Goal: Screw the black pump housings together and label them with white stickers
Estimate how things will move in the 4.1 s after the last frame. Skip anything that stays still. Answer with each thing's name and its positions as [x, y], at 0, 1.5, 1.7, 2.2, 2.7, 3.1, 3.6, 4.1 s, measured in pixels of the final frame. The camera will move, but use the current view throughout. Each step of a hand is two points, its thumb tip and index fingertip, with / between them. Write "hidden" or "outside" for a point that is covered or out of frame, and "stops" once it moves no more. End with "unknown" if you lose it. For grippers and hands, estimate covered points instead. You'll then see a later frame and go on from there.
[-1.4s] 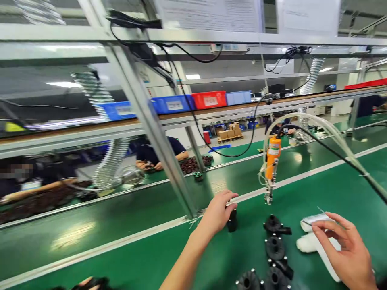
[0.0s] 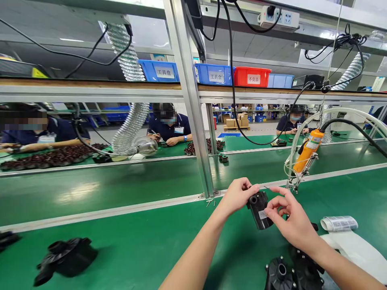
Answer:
black pump housing: [260, 211] [257, 215] [260, 215] [261, 224] [255, 247] stops
black pump housing: [236, 189] [236, 189] [236, 189] [236, 189] [237, 195] [251, 199] [257, 207] [258, 210]
small white sticker: [266, 187] [268, 197] [269, 194] [271, 189] [261, 195] [261, 202] [260, 213] [259, 214]
left hand: [262, 185]/[250, 192] [262, 188]/[251, 194] [262, 188]/[253, 193] [270, 232]/[264, 217] [241, 191]/[241, 186] [254, 183]/[251, 184] [260, 189]/[254, 194] [260, 189]/[255, 196]
right hand: [268, 208]/[270, 192] [268, 219]/[271, 200] [267, 213]/[277, 184] [282, 221]/[273, 192] [265, 210]/[261, 199] [261, 199]/[262, 206] [260, 205]/[266, 214] [259, 206]/[264, 215]

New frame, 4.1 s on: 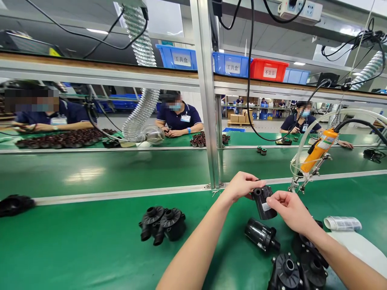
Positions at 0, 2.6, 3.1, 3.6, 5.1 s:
orange electric screwdriver: [319, 151] [319, 151] [317, 150] [313, 149] [309, 142]
black pump housing: [173, 225] [173, 225] [229, 213] [269, 205] [274, 211]
left hand: [269, 182]/[261, 189] [258, 198]/[255, 180] unknown
right hand: [267, 198]/[271, 208] [274, 163]/[275, 154] [327, 149]/[302, 145] [310, 152]/[299, 146] [286, 157]/[294, 153]

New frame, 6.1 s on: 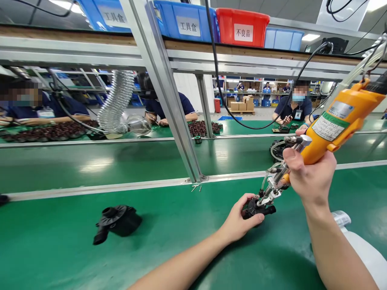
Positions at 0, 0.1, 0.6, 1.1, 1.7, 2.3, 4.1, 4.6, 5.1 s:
orange electric screwdriver: [330, 126] [322, 128] [299, 136] [357, 126] [333, 127] [293, 135] hidden hidden [344, 137]
black pump housing: [255, 209] [255, 211] [256, 213] [251, 214] [253, 215] [253, 218] [238, 183] stops
black pump housing: [120, 222] [120, 222] [120, 222] [120, 222] [120, 222] [120, 222] [120, 222] [116, 231] [217, 227]
left hand: [264, 218]/[260, 202] [264, 218]/[261, 202] [266, 218]/[260, 202] [257, 212]/[248, 193] [258, 217]/[256, 194] [259, 217]/[254, 197] [247, 201]/[238, 179] [117, 225]/[117, 216] [217, 229]/[220, 211]
right hand: [282, 149]/[293, 145] [273, 151]/[287, 150] [261, 157]/[279, 151] [301, 145]/[315, 137] [279, 150]/[293, 143] [259, 156]/[276, 147] unknown

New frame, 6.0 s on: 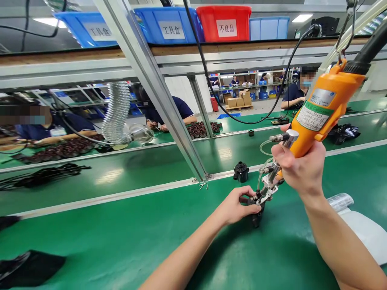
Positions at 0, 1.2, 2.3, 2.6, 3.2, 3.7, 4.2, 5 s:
orange electric screwdriver: [319, 113] [353, 116] [298, 130] [294, 131] [342, 116] [303, 121] [285, 129] [314, 121]
left hand: [263, 210]/[260, 200] [261, 211]/[260, 195] [264, 213]/[259, 201] [265, 214]/[256, 201] [261, 212]/[256, 187] [264, 213]/[257, 191] [263, 213]/[255, 196] [265, 215]/[260, 200]
right hand: [270, 145]/[283, 134] [294, 141]/[307, 131] [260, 155]/[274, 149] [260, 157]/[275, 146] [286, 148]/[299, 134] [260, 151]/[277, 142] [254, 153]/[269, 144] [271, 148]/[285, 138]

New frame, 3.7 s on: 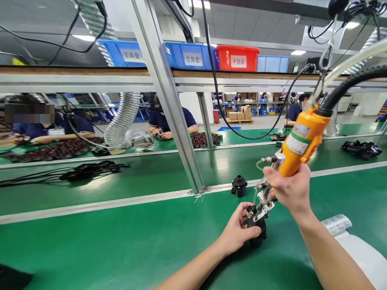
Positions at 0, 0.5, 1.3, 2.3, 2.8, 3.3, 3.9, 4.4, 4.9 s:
orange electric screwdriver: [301, 143] [285, 148] [310, 143] [342, 144] hidden hidden [325, 140] [295, 144] [322, 142]
black pump housing: [256, 228] [255, 232] [254, 228] [219, 205] [209, 191] stops
black pump housing: [12, 279] [12, 279] [12, 279] [12, 279] outside [230, 239] [257, 225] stops
left hand: [261, 232]/[255, 208] [260, 232]/[253, 213] [263, 235]/[258, 218] [226, 203]/[220, 186] [92, 229]/[83, 222] [232, 238]/[229, 226] [267, 219]/[257, 217] [265, 219]/[261, 213] [259, 222]/[254, 213]
right hand: [262, 167]/[277, 159] [255, 168]/[270, 160] [272, 165]/[284, 156] [299, 158]/[311, 151] unknown

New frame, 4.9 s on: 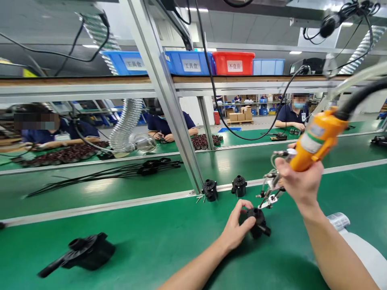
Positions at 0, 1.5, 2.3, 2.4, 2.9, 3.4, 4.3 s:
orange electric screwdriver: [315, 142] [335, 138] [313, 142] [313, 142] [295, 144] [281, 151] [318, 139]
black pump housing: [256, 222] [251, 223] [256, 225] [257, 226] [256, 226] [256, 231] [256, 222]
left hand: [258, 220]/[254, 211] [254, 223]/[248, 210] [262, 229]/[259, 205] [262, 230]/[259, 205] [263, 230]/[260, 205] [264, 231]/[256, 209] [264, 230]/[258, 213]
right hand: [275, 159]/[289, 151] [283, 158]/[299, 150] [273, 167]/[284, 156] [274, 168]/[284, 156] [259, 173]/[273, 162] [254, 170]/[269, 160] [281, 162]/[291, 151]

